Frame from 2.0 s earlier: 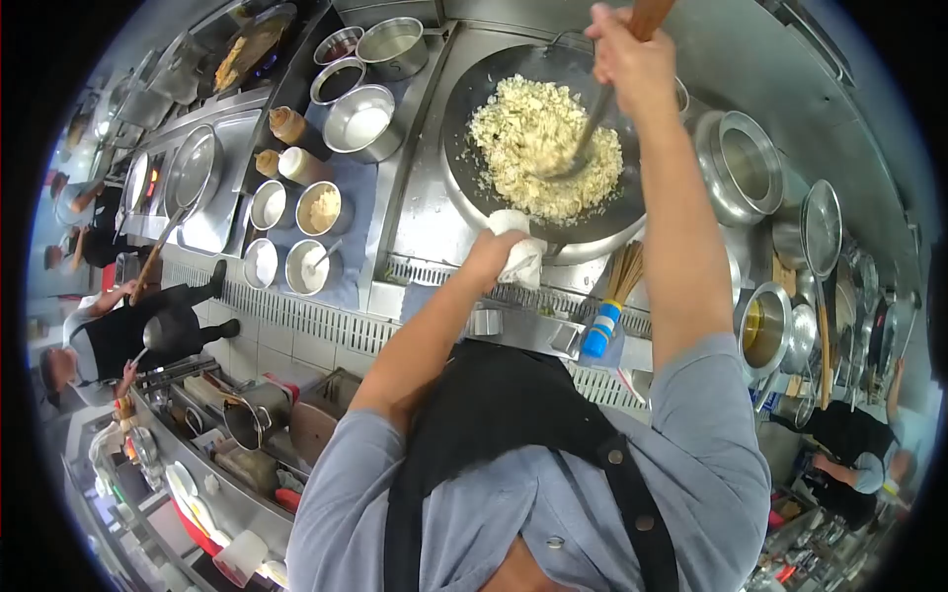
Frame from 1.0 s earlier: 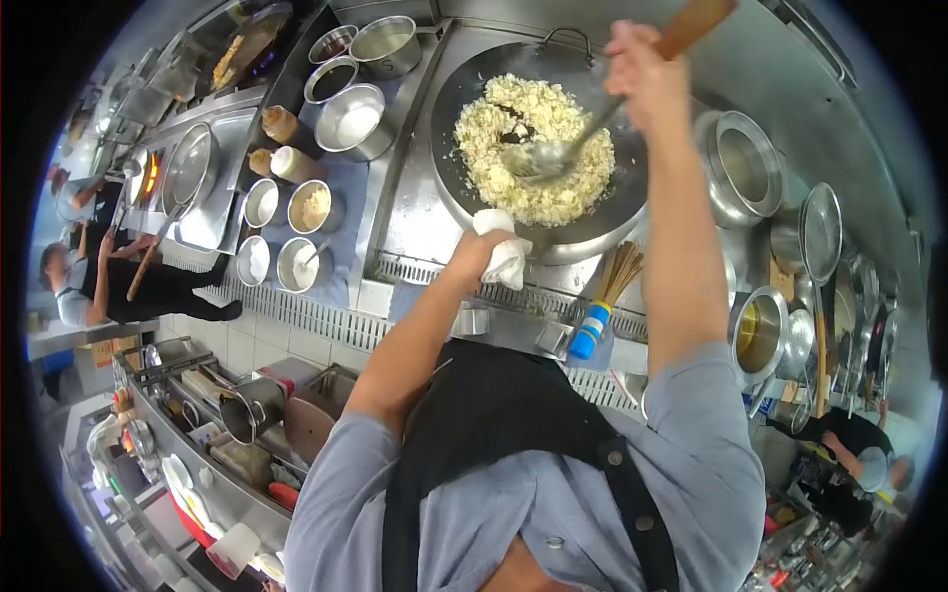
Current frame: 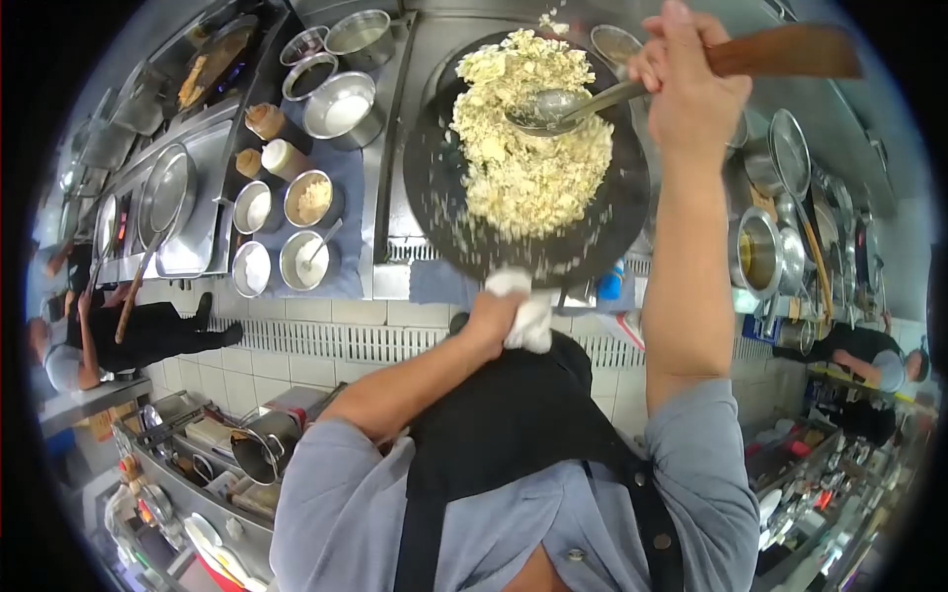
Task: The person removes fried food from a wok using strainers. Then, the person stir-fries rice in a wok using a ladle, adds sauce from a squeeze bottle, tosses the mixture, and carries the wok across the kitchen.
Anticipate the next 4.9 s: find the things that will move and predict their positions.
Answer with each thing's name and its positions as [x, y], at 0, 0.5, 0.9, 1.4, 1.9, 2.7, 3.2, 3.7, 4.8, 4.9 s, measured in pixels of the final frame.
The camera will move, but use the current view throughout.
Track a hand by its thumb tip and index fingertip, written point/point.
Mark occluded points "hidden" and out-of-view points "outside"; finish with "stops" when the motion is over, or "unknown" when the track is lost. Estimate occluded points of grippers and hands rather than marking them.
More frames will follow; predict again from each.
large black wok: [526, 160] [524, 131] [518, 127] [517, 121] [526, 102] [539, 96] [550, 96] [538, 97] stops
steel ladle with wooden handle: [634, 86] [616, 154] [605, 152] [583, 125] [597, 103] [597, 51] [650, 49] [616, 46] [607, 71] [645, 97]
white cloth: [524, 311] [523, 228] [526, 229] [522, 237] [533, 196] stops
egg fried rice: [530, 133] [524, 134] [521, 123] [519, 126] [533, 110] [554, 91] [557, 92] [536, 101] [554, 97] [555, 88]
left hand: [514, 279]/[514, 270] [515, 204]/[531, 208] [517, 207]/[530, 212] [518, 230]/[511, 236] [532, 184]/[540, 193] [530, 185]/[534, 189] [534, 174]/[538, 181] [531, 182]/[533, 186] stops
right hand: [665, 10]/[645, 32] [649, 91]/[634, 113] [636, 94]/[622, 99] [587, 83]/[579, 89] [600, 60]/[592, 70] outside/[585, 5] outside/[658, 0] outside/[622, 5] [596, 30]/[593, 51] [637, 53]/[631, 74]

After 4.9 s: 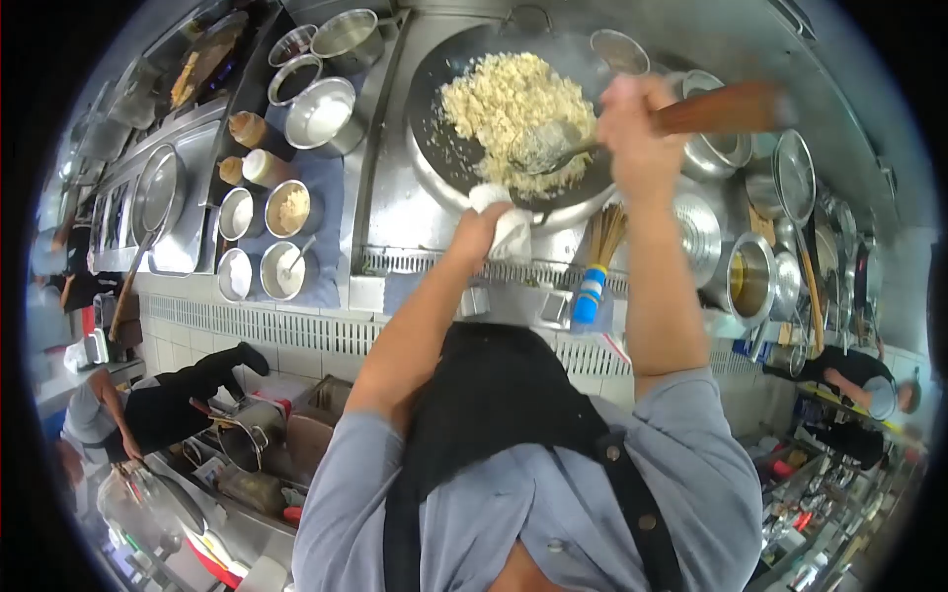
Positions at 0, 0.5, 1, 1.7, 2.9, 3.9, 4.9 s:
large black wok: [512, 118] [515, 120] [508, 149] [495, 181] [513, 121] [522, 121] [522, 121]
steel ladle with wooden handle: [616, 135] [604, 143] [579, 191] [576, 159] [569, 146] [601, 230] [569, 225]
white cloth: [507, 225] [505, 224] [503, 287] [477, 342] [495, 225] [481, 266] [394, 375]
egg fried rice: [517, 118] [522, 129] [499, 205] [482, 161] [504, 131] [530, 126] [502, 140]
left hand: [498, 202]/[501, 208] [505, 202]/[514, 209] [494, 259]/[518, 269] [473, 313]/[473, 299] [488, 201]/[498, 209] [462, 231]/[480, 235] [386, 353]/[399, 346]
right hand: [611, 81]/[603, 105] [601, 108]/[592, 124] [599, 84]/[581, 104] [641, 83]/[616, 83] [564, 91]/[559, 97] [616, 261]/[603, 237] [579, 297]/[578, 252]

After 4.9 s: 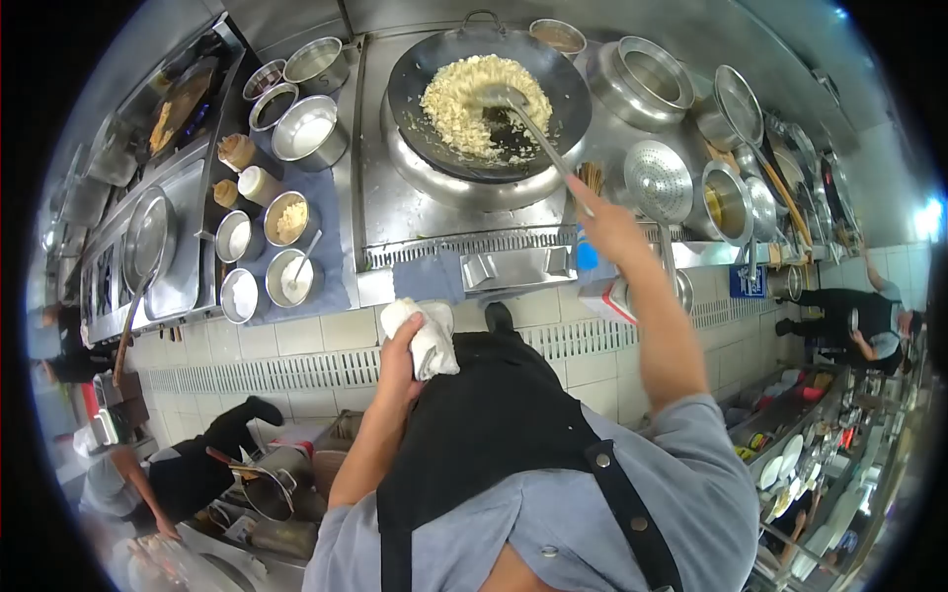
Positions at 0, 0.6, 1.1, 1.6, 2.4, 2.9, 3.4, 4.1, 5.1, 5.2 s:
large black wok: [489, 105] [489, 105] [491, 104] [493, 102] [476, 109] [482, 103] [495, 91] [500, 94] [483, 109] [483, 136]
steel ladle with wooden handle: [555, 160] [581, 113] [589, 133] [568, 151] [551, 193] [579, 116] [557, 111] [538, 128] [555, 174] [552, 157]
white cloth: [424, 337] [487, 254] [499, 187] [498, 185] [496, 195] [494, 185] [443, 285] [500, 181] [494, 202] [495, 259]
egg fried rice: [483, 102] [497, 95] [511, 100] [505, 110] [469, 118] [481, 117] [486, 108] [489, 111] [480, 108] [482, 100]
left hand: [412, 314]/[422, 309] [466, 225]/[479, 230] [492, 169]/[496, 173] [492, 161]/[500, 166] [478, 180]/[491, 185] [486, 167]/[496, 167] [429, 263]/[439, 263] [481, 149]/[495, 164] [483, 190]/[491, 192] [484, 246]/[480, 242]
right hand: [581, 220]/[569, 182] [589, 162]/[594, 129] [618, 195]/[615, 156] [627, 236]/[616, 194] [614, 281]/[598, 238] [594, 221]/[601, 164] [589, 170]/[579, 131] [573, 167]/[561, 130] [596, 240]/[586, 195] [587, 232]/[582, 185]

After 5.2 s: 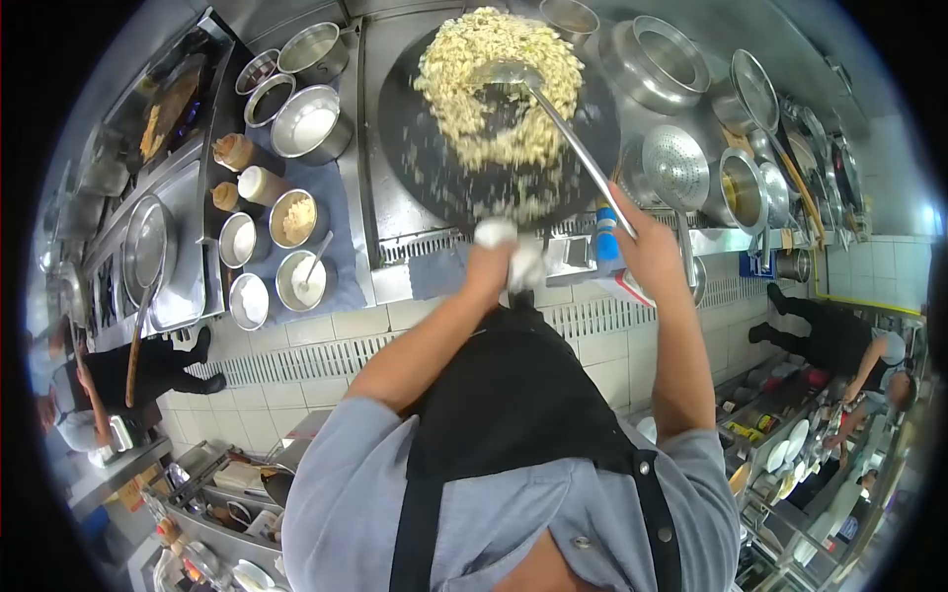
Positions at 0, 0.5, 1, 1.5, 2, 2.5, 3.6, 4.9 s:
large black wok: [499, 124] [496, 138] [505, 83] [505, 83] [508, 100] [507, 126] [504, 83] [525, 119]
steel ladle with wooden handle: [581, 154] [585, 156] [575, 137] [590, 82] [656, 173] [625, 153] [590, 106] [574, 250]
white cloth: [517, 255] [511, 280] [503, 188] [510, 243] [542, 208] [543, 256] [522, 174] [491, 245]
egg fried rice: [498, 86] [496, 97] [495, 87] [495, 87] [515, 113] [504, 101] [497, 100] [488, 148]
left hand: [506, 242]/[500, 236] [505, 261]/[501, 252] [486, 168]/[500, 170] [478, 217]/[497, 218] [521, 191]/[534, 190] [527, 238]/[526, 233] [516, 147]/[520, 154] [498, 219]/[513, 226]
right hand: [616, 234]/[612, 186] [631, 247]/[630, 197] [597, 183]/[591, 152] [601, 123]/[600, 82] [729, 235]/[710, 193] [694, 247]/[676, 206] [586, 139]/[596, 113] [561, 240]/[561, 246]

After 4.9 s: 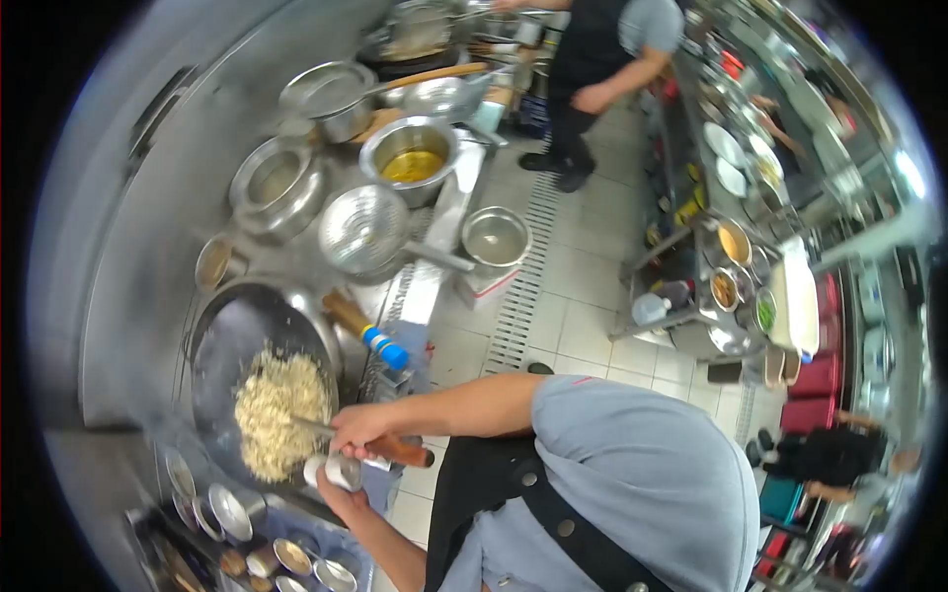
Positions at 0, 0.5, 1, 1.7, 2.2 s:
large black wok: [264, 382] [448, 318] [633, 278] [648, 271] [629, 267]
steel ladle with wooden handle: [344, 437] [592, 329] [709, 310] [771, 305] [770, 185]
white cloth: [336, 472] [498, 464] [611, 364] [608, 367] [623, 390]
egg fried rice: [281, 414] [426, 349] [603, 299] [615, 284] [598, 293]
left hand: [319, 459]/[330, 448] [492, 455]/[486, 447] [617, 349]/[609, 346] [615, 355]/[609, 342] [627, 379]/[616, 370]
right hand: [330, 448]/[336, 448] [619, 359]/[585, 342] [717, 335]/[700, 317] [775, 335]/[763, 316] [761, 191]/[763, 184]

